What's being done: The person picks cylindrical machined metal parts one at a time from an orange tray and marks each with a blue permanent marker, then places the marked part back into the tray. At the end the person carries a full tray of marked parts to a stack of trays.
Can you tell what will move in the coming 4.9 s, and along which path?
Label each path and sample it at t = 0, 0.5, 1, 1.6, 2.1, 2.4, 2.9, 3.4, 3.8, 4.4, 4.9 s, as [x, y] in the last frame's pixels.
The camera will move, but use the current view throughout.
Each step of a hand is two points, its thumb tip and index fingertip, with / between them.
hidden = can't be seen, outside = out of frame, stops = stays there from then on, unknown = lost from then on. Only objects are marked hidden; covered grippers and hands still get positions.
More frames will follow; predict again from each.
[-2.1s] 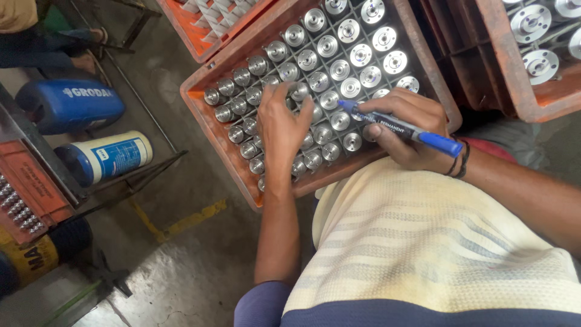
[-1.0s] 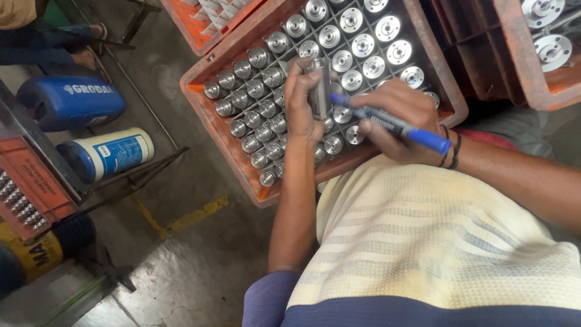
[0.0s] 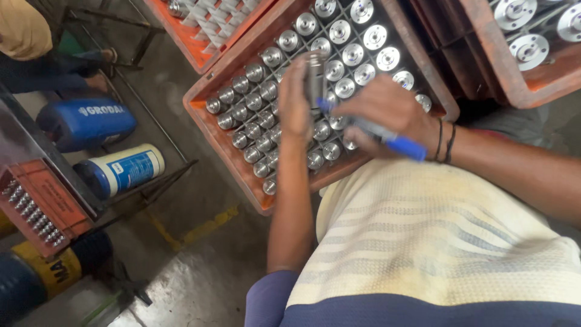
blue permanent marker: [374, 131] [386, 123] [393, 115] [376, 149] [388, 134] [395, 119] [374, 116] [347, 140] [343, 142] [346, 125] [326, 156]
machined metal cylinder: [315, 80] [318, 89] [300, 90] hidden hidden hidden hidden hidden hidden hidden hidden
machined metal cylinder: hidden hidden hidden [329, 94] [317, 92] [298, 92] hidden hidden hidden hidden hidden
machined metal cylinder: [271, 57] [271, 57] [271, 57] [271, 57] [271, 57] [271, 57] [223, 79] [293, 101] [275, 101] [253, 70] [253, 70]
machined metal cylinder: [254, 72] [254, 72] [254, 72] [254, 72] [254, 72] [254, 72] [254, 72] [254, 72] [254, 72] [233, 88] [286, 108]
left hand: [295, 60]/[318, 52] [316, 71]/[316, 62] [321, 87]/[298, 79] [306, 67]/[336, 63] [319, 80]/[316, 73] [311, 89]/[289, 76] [225, 85]/[217, 71] [272, 86]/[286, 75] [268, 84]/[265, 77] [244, 88]/[223, 80] [260, 94]/[287, 87]
right hand: [350, 127]/[339, 115] [355, 126]/[349, 111] [367, 114]/[362, 97] [354, 138]/[342, 125] [360, 134]/[351, 119] [367, 117]/[361, 100] [343, 118]/[335, 102] [319, 144]/[309, 133] [321, 142]/[312, 128] [324, 126]/[315, 110] [305, 145]/[296, 136]

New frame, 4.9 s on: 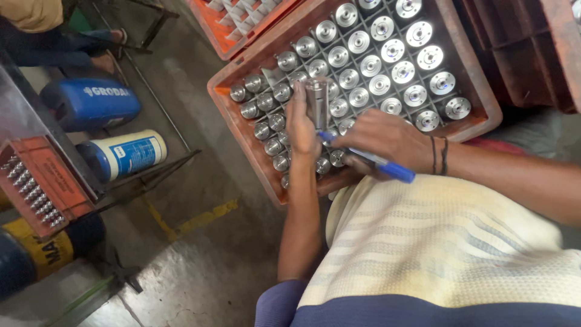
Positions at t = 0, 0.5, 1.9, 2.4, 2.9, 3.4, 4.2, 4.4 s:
blue permanent marker: [366, 156] [375, 142] [373, 152] [384, 133] [375, 138] [374, 152] [397, 126] [396, 128]
machined metal cylinder: [318, 103] [288, 97] [272, 73] stops
machined metal cylinder: hidden hidden [310, 109] [293, 83] hidden hidden hidden hidden
machined metal cylinder: hidden hidden hidden hidden [317, 102] [311, 106] [282, 93] hidden
left hand: [293, 86]/[321, 81] [286, 84]/[286, 77] [301, 95]/[305, 84] [307, 87]/[283, 77] [301, 89]/[316, 78] [303, 88]/[307, 82] [309, 103]/[289, 98] [308, 98]/[292, 102]
right hand: [344, 142]/[335, 133] [354, 142]/[344, 129] [352, 145]/[344, 134] [362, 134]/[354, 116] [350, 142]/[341, 129] [354, 146]/[345, 133] [371, 127]/[364, 108] [372, 128]/[365, 111]

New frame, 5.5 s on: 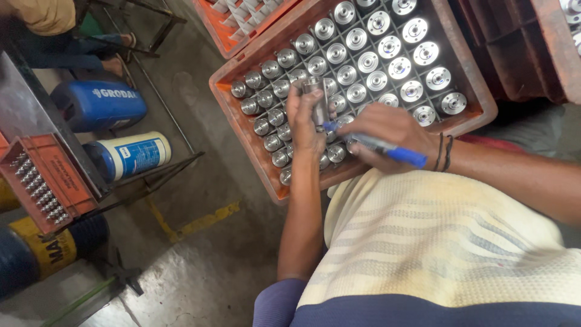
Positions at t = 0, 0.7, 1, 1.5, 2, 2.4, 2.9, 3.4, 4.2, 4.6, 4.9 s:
blue permanent marker: [374, 144] [384, 120] [364, 154] [369, 141] [375, 126] [364, 142] [356, 146] [362, 132] [350, 141] [359, 145] [362, 134]
machined metal cylinder: hidden [281, 113] [287, 110] [308, 110] [274, 117] hidden hidden hidden hidden hidden hidden
machined metal cylinder: hidden hidden hidden hidden hidden [254, 114] [305, 115] [271, 124] hidden hidden hidden
machined metal cylinder: hidden hidden hidden hidden hidden hidden hidden hidden [292, 119] [298, 122] [258, 122]
left hand: [313, 88]/[313, 77] [297, 113]/[278, 106] [263, 96]/[285, 84] [301, 97]/[303, 85] [290, 123]/[265, 108] [249, 115]/[250, 100] [287, 96]/[293, 92] [281, 128]/[260, 112] [265, 105]/[291, 99] [290, 110]/[291, 97] [264, 118]/[251, 114]
right hand: [355, 144]/[343, 127] [359, 120]/[355, 103] [347, 145]/[337, 136] [347, 146]/[337, 134] [354, 129]/[343, 112] [345, 142]/[335, 128] [340, 142]/[330, 133] [341, 135]/[334, 119] [330, 149]/[322, 140] [338, 152]/[328, 142] [339, 139]/[332, 125]

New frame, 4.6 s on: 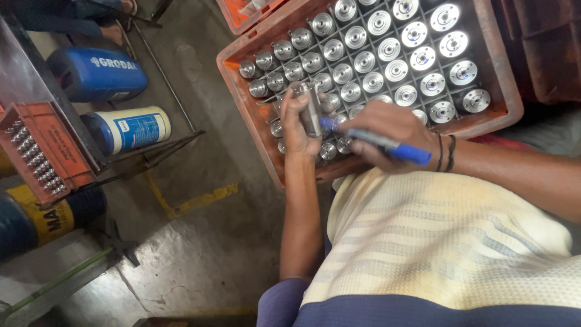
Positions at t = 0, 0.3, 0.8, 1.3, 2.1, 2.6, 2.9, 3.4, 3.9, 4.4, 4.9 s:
blue permanent marker: [376, 140] [381, 128] [385, 124] [365, 147] [384, 125] [386, 123] [371, 151] [378, 137] [386, 122] [380, 131] [374, 140]
machined metal cylinder: [310, 110] [268, 107] hidden hidden hidden hidden hidden hidden hidden hidden hidden
machined metal cylinder: [258, 88] [258, 88] [248, 92] [315, 96] [264, 95] stops
machined metal cylinder: [275, 81] [275, 81] [275, 81] [275, 81] [275, 81] [272, 83] [281, 97] [320, 101] [268, 87] [272, 85] [277, 82]
machined metal cylinder: [264, 60] [264, 60] [264, 60] [264, 60] [264, 60] [264, 60] [264, 60] [264, 60] [264, 60] [246, 76] [318, 97]
left hand: [302, 97]/[304, 83] [274, 103]/[261, 99] [257, 95]/[238, 85] [294, 80]/[318, 71] [271, 98]/[253, 80] [282, 91]/[261, 77] [252, 87]/[275, 72] [313, 86]/[317, 72] [280, 88]/[261, 72] [243, 75]/[229, 54] [308, 82]/[314, 71]
right hand: [353, 145]/[343, 135] [356, 132]/[349, 117] [363, 126]/[356, 108] [350, 138]/[341, 129] [361, 127]/[354, 110] [366, 126]/[358, 107] [353, 143]/[343, 131] [358, 139]/[349, 129] [362, 125]/[356, 106] [361, 130]/[351, 113] [358, 133]/[350, 123]

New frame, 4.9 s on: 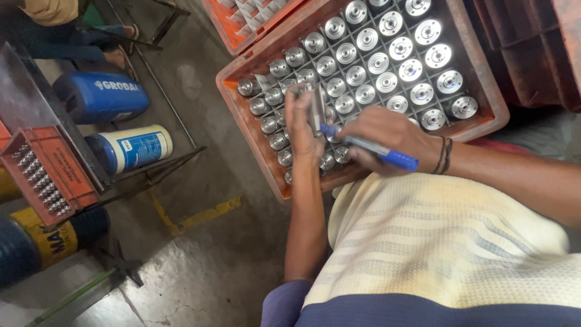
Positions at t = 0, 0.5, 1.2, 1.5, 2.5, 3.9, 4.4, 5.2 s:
blue permanent marker: [369, 147] [375, 134] [355, 145] [374, 133] [498, 151] [480, 182] [520, 184] [492, 187]
machined metal cylinder: [314, 109] [257, 85] [263, 85] stops
machined metal cylinder: [245, 87] [265, 96] [293, 109] [314, 109] [255, 96] stops
machined metal cylinder: hidden hidden hidden hidden hidden [417, 111] [420, 98] hidden
machined metal cylinder: hidden hidden hidden hidden hidden [442, 92] [442, 92] [431, 110]
left hand: [303, 94]/[308, 84] [269, 94]/[246, 76] [263, 89]/[288, 83] [293, 92]/[313, 82] [327, 97]/[320, 88] [426, 95]/[423, 85] [449, 101]/[428, 82] [441, 92]/[440, 83]
right hand: [354, 141]/[345, 132] [354, 135]/[347, 120] [340, 148]/[328, 136] [354, 135]/[342, 119] [471, 141]/[471, 122] [459, 173]/[459, 155] [498, 170]/[501, 152] [468, 178]/[471, 161]

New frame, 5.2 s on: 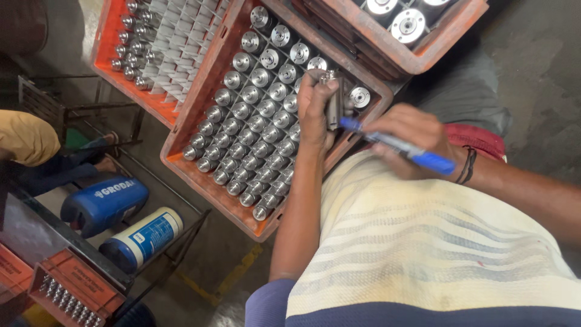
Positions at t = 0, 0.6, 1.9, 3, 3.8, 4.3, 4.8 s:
blue permanent marker: [398, 145] [418, 129] [440, 124] [398, 155] [420, 131] [383, 149] [391, 141]
machined metal cylinder: [333, 100] [340, 82] stops
machined metal cylinder: [360, 97] [360, 97] [360, 97] [338, 102] [361, 97] stops
machined metal cylinder: hidden hidden hidden hidden [292, 88] [324, 98] [310, 98]
left hand: [331, 82]/[331, 74] [344, 109]/[325, 113] [345, 118]/[337, 105] [331, 84]/[332, 77] [315, 88]/[285, 81] [301, 81]/[324, 77] [309, 84]/[310, 80]
right hand: [375, 146]/[369, 131] [393, 124]/[390, 108] [410, 120]/[407, 102] [378, 146]/[373, 134] [395, 128]/[391, 112] [366, 140]/[359, 128] [367, 143]/[360, 127]

